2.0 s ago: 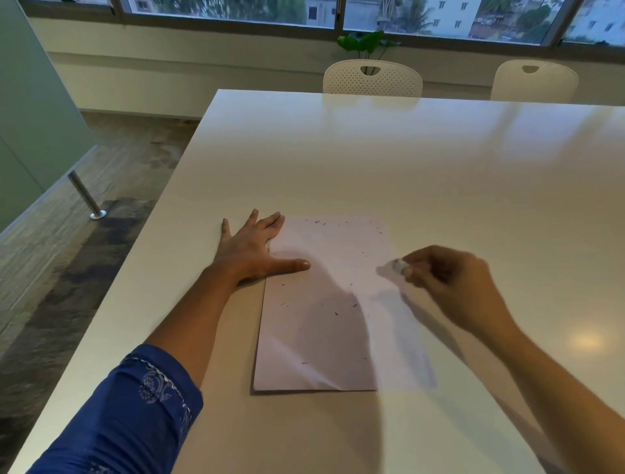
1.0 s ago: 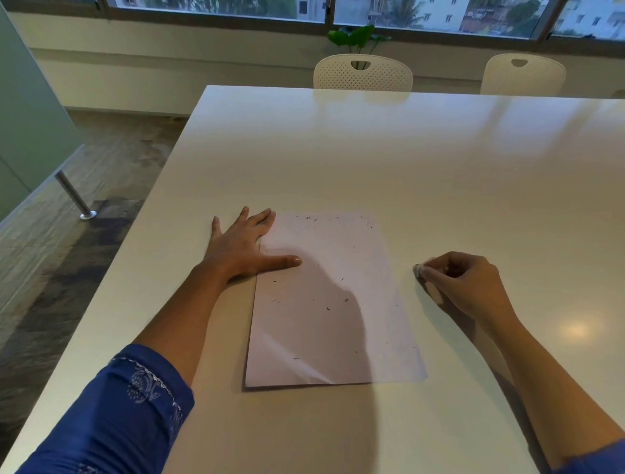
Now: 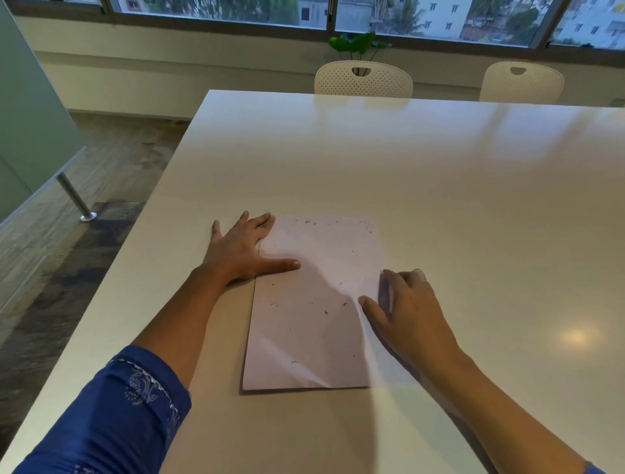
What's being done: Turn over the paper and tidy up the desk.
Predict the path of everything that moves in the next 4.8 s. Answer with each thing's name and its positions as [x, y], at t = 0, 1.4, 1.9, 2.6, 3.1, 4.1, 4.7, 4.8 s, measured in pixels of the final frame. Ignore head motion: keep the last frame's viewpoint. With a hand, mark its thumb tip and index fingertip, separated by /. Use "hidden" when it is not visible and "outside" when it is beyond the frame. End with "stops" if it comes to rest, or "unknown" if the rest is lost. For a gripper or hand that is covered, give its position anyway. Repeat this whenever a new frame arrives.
white paper sheets: [324, 298] [287, 309] [249, 324] [229, 261] [201, 242] [196, 247] [199, 250] [193, 237]
left hand: [297, 263]/[273, 214] [267, 271]/[239, 227] [190, 277]/[174, 243] [139, 286]/[139, 269] [131, 288]/[117, 263] stops
right hand: [362, 295]/[381, 278] [340, 295]/[344, 291] [299, 273]/[309, 292] [258, 197]/[252, 192] [205, 143]/[182, 145] [188, 149]/[164, 154] [191, 155]/[167, 158] [205, 131]/[175, 133]

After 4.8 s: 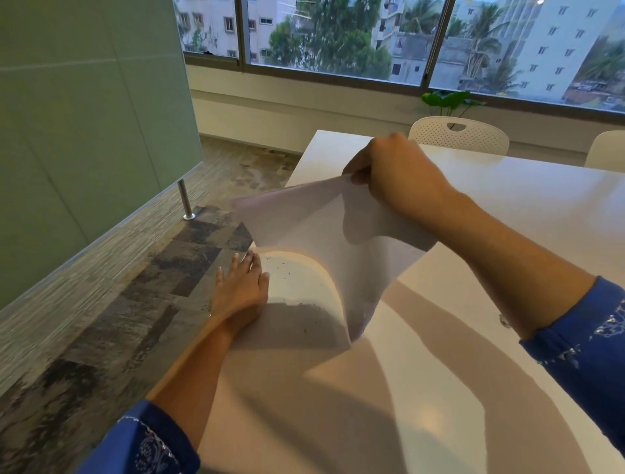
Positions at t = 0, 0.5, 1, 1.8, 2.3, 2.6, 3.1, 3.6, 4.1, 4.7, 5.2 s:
white paper sheets: [337, 237] [350, 251] [356, 219] [439, 298] [427, 311] stops
left hand: [264, 270]/[254, 250] [264, 270]/[255, 251] [263, 270]/[253, 251] [264, 269]/[254, 247] [455, 327]/[454, 301] [473, 349]/[479, 320] [474, 336]/[481, 310] [389, 257]/[371, 234] [447, 281]/[443, 259] [471, 317]/[462, 285] [359, 279]/[341, 253]
right hand: [368, 165]/[343, 164] [368, 180]/[344, 180] [410, 160]/[382, 153] [489, 281]/[487, 279] [491, 313]/[490, 295] [498, 316]/[497, 295] [491, 335]/[490, 321] [494, 336]/[490, 323] stops

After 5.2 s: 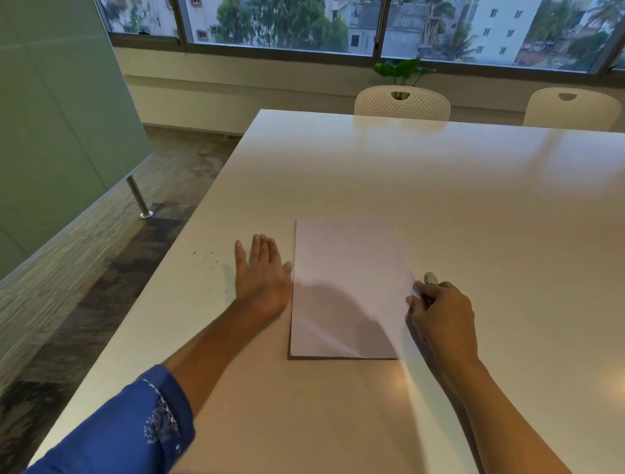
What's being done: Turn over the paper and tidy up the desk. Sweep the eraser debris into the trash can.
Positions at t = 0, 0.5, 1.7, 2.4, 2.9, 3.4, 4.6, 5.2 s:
white paper sheets: [352, 286] [360, 288] [410, 192] [398, 187] [393, 185] [399, 197] [368, 277] [381, 276]
left hand: [287, 258]/[270, 234] [341, 288]/[338, 258] [364, 248]/[349, 230] [354, 241]/[344, 221] [379, 248]/[373, 226] [318, 225]/[289, 206] [281, 229]/[248, 211] [287, 236]/[261, 213]
right hand: [416, 296]/[418, 285] [417, 285]/[424, 311] [463, 222]/[460, 224] [452, 213]/[449, 214] [445, 210]/[443, 211] [452, 215]/[452, 217] [429, 275]/[425, 292] [443, 278]/[446, 280]

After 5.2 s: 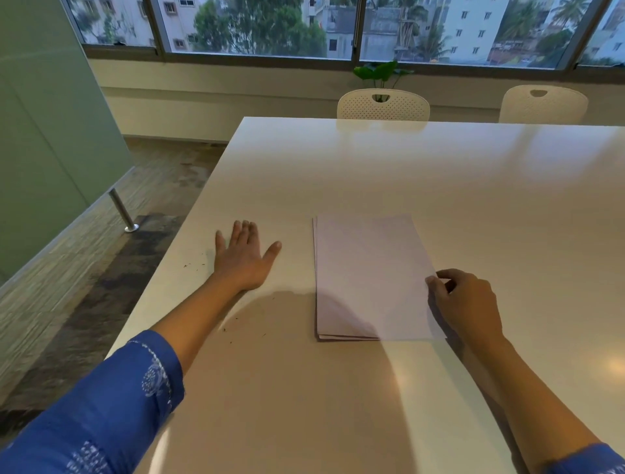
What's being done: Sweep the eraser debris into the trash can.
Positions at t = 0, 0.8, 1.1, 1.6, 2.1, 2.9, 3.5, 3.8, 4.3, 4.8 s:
white paper sheets: [374, 277] [375, 264] stops
dark eraser crumbs: [198, 265] [198, 265] [198, 265] [198, 265] [198, 265] [198, 265] [198, 265] [198, 265] [194, 291] [183, 290]
left hand: [278, 243]/[251, 221] [251, 262]/[247, 238] [237, 265]/[236, 264] [187, 264]/[183, 242] [173, 258]/[170, 242] [163, 251]/[164, 240] [157, 250]/[162, 238] stops
right hand: [434, 275]/[437, 277] [312, 302]/[309, 280] [273, 287]/[268, 272] [239, 246]/[258, 225] [192, 273]/[197, 248] [202, 288]/[185, 258] [179, 311]/[162, 279] [224, 242]/[234, 222] [201, 267]/[191, 245] [183, 291]/[173, 265]

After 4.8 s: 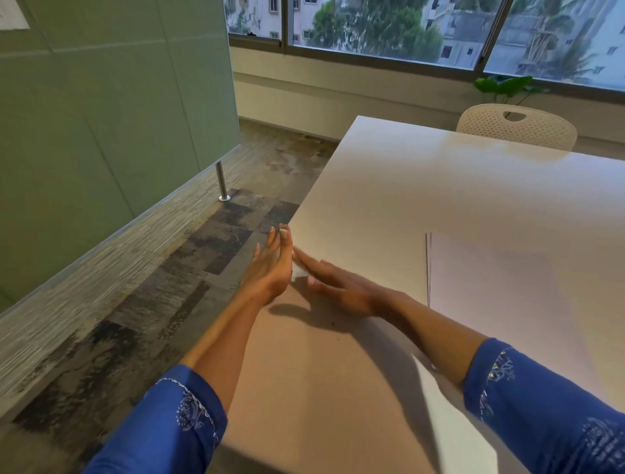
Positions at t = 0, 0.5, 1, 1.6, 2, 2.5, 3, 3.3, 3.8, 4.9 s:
left hand: [287, 231]/[283, 223] [332, 259]/[325, 232] [363, 309]/[360, 271] [360, 304]/[348, 264] [377, 323]/[370, 282] [349, 326]/[353, 284] [332, 271]/[336, 240] [322, 253]/[321, 226] [320, 267]/[307, 231] [317, 285]/[297, 244]
right hand: [304, 276]/[295, 248] [365, 250]/[357, 236] [365, 250]/[357, 236] [361, 256]/[357, 236] stops

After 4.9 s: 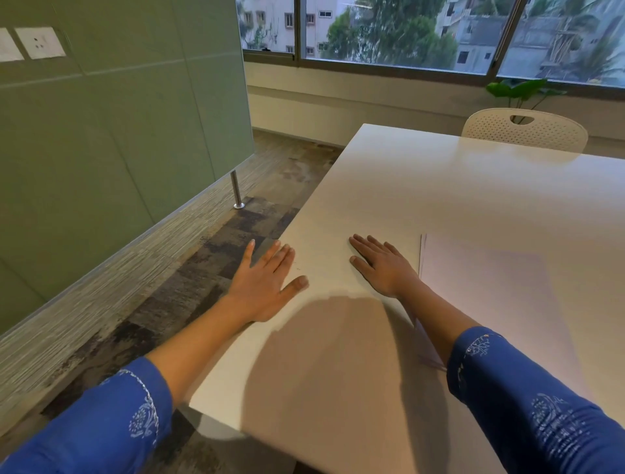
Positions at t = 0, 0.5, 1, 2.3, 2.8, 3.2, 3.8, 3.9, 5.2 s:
left hand: [307, 279]/[294, 243] [328, 286]/[318, 249] [294, 269]/[274, 239] [297, 304]/[252, 254] [294, 302]/[249, 252] [296, 304]/[249, 253] [295, 301]/[253, 251] [295, 301]/[253, 250] [308, 296]/[303, 255]
right hand: [354, 256]/[352, 237] [354, 255]/[352, 237] [330, 263]/[345, 237] [281, 260]/[284, 235] [263, 244]/[276, 234] [279, 223]/[281, 213] [260, 245]/[272, 233] [256, 243]/[264, 232] [311, 249]/[316, 230]

